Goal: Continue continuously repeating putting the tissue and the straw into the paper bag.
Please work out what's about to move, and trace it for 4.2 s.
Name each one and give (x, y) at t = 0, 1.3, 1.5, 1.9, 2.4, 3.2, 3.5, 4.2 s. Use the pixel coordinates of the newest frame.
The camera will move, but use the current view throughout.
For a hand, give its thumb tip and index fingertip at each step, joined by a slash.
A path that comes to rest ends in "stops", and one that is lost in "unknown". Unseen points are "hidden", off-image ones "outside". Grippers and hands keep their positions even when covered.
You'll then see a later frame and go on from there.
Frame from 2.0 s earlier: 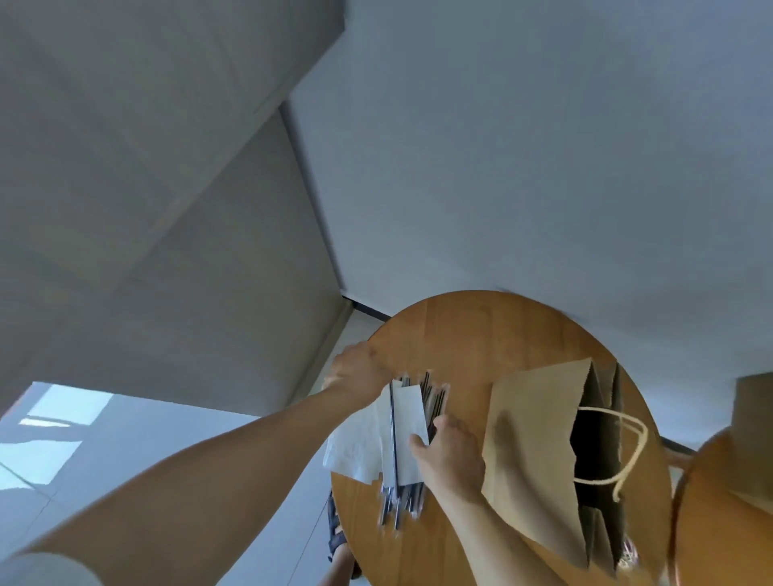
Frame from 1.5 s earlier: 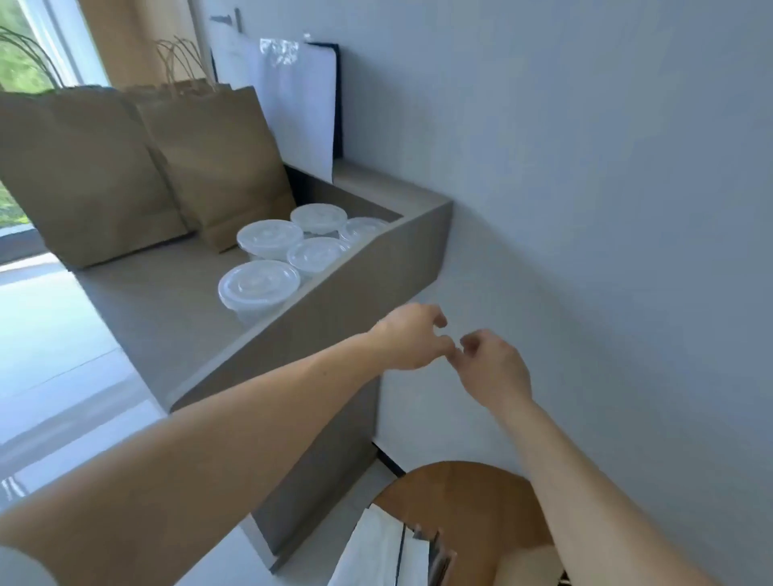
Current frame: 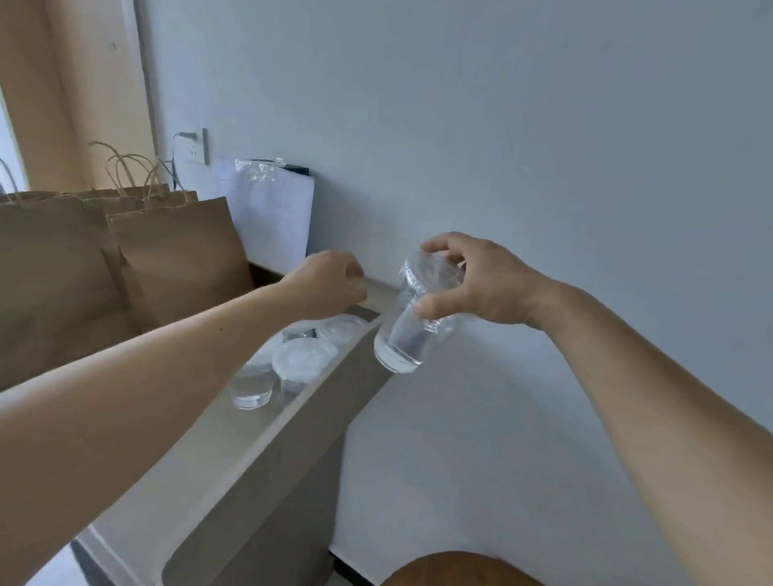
clear lidded plastic cup: (414, 314) outside outside outside outside outside hidden hidden
left hand: (360, 291)/(359, 279) outside outside outside outside outside outside outside
right hand: (414, 310)/(416, 248) outside/(624, 567) outside/(628, 574) outside outside outside outside outside

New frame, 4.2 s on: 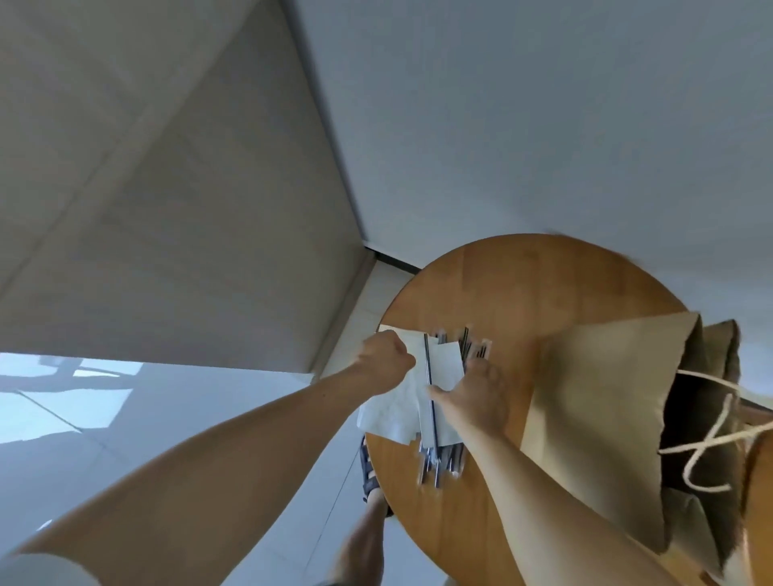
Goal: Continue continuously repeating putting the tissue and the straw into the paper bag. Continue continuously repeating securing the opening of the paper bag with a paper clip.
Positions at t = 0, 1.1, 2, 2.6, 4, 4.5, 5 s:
brown paper bag: (628, 429) (628, 429) (635, 443) (661, 477) (656, 447) (669, 448) (681, 441)
white tissue and wrapped straw: (443, 387) (456, 394) outside (684, 450) (710, 467) hidden hidden
left hand: (405, 357)/(404, 360) (418, 340)/(413, 344) (640, 399)/(605, 405) (608, 398)/(602, 414) (699, 529)/(676, 441) (670, 438)/(672, 457) (698, 390)/(700, 386)
right hand: (424, 384)/(469, 367) (452, 374)/(469, 387) outside (663, 426)/(687, 426) outside/(758, 460) (770, 425)/(770, 380) outside/(757, 394)

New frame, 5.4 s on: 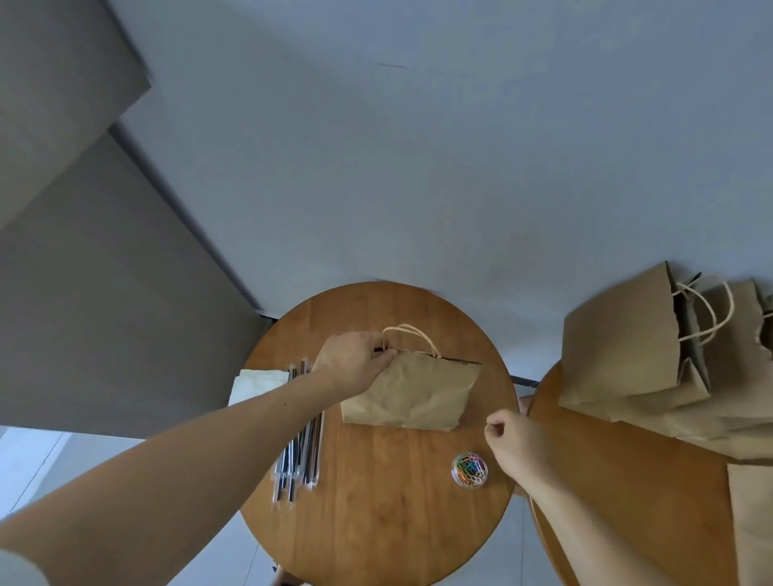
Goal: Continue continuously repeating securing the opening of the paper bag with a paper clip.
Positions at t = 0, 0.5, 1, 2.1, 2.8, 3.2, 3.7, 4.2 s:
brown paper bag: (411, 390) (416, 390) (416, 389) (412, 392) (396, 400) stops
green paper clip: hidden hidden hidden (439, 442) (386, 352) (381, 346) (385, 350) (377, 340)
right hand: (490, 424)/(484, 425) (474, 468)/(476, 480) (462, 465)/(470, 475) (442, 454)/(438, 438) (404, 349)/(407, 356) (404, 347)/(410, 347) (400, 355)/(408, 350) (402, 345)/(395, 338)

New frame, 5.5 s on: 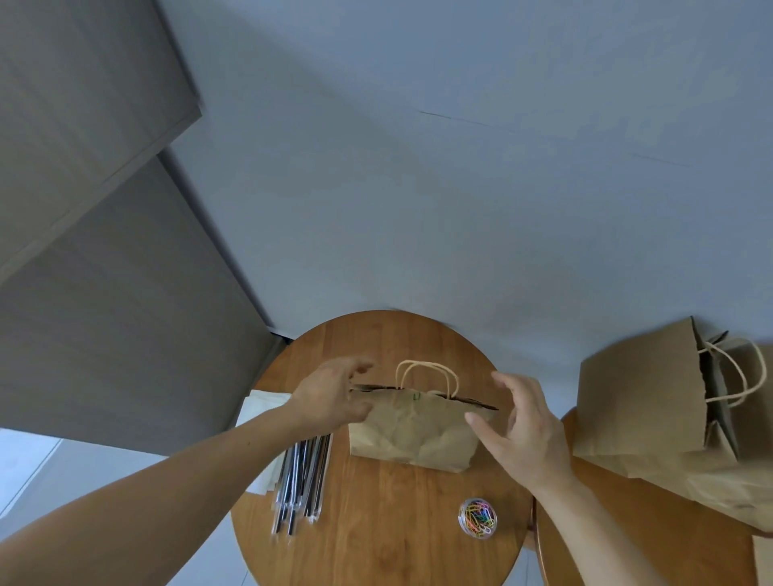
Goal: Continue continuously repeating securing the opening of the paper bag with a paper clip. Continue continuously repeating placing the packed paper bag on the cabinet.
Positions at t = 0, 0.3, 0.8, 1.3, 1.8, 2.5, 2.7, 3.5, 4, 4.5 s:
brown paper bag: (415, 428) (417, 430) (394, 425) outside hidden hidden outside outside outside outside
left hand: (373, 404)/(373, 363) (362, 401)/(360, 408) (318, 393)/(329, 389) outside unknown
right hand: (470, 410)/(490, 377) (471, 417)/(470, 407) (467, 376)/(468, 397) (166, 363)/(188, 401) unknown

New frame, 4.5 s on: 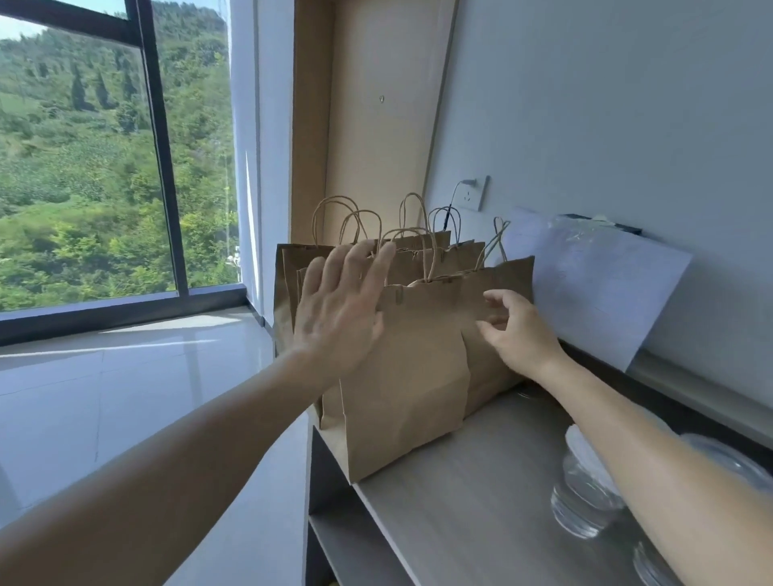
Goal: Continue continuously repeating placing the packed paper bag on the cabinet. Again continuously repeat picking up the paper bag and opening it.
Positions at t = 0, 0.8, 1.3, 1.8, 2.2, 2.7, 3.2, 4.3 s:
left hand: (372, 313)/(383, 250) outside unknown
right hand: (476, 324)/(483, 295) outside unknown

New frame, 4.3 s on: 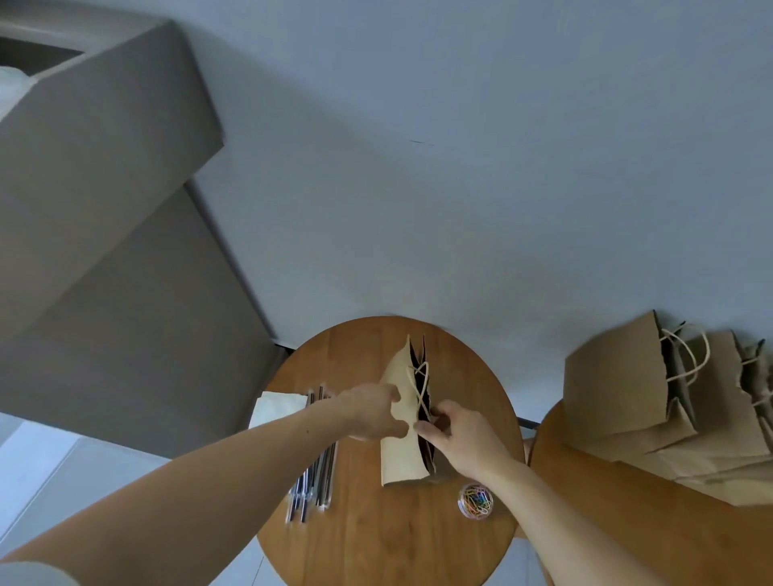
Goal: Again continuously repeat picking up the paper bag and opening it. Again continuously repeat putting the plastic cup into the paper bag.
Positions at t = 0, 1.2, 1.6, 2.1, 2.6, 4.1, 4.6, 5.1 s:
brown paper bag: (407, 417) (406, 428) (382, 430) (382, 430) (382, 430) (382, 430) (382, 430) (381, 451)
clear lidded plastic cup: outside outside outside outside outside outside (384, 262) (406, 330)
left hand: (408, 426)/(395, 393) (382, 417)/(353, 431) (356, 438)/(354, 383) (240, 230)/(235, 185) outside outside (331, 268)/(337, 229) (389, 450)/(378, 401)
right hand: (414, 420)/(427, 415) (431, 429)/(452, 411) (444, 441)/(451, 379) (321, 243)/(320, 209) outside outside (357, 264)/(393, 189) (392, 334)/(419, 277)

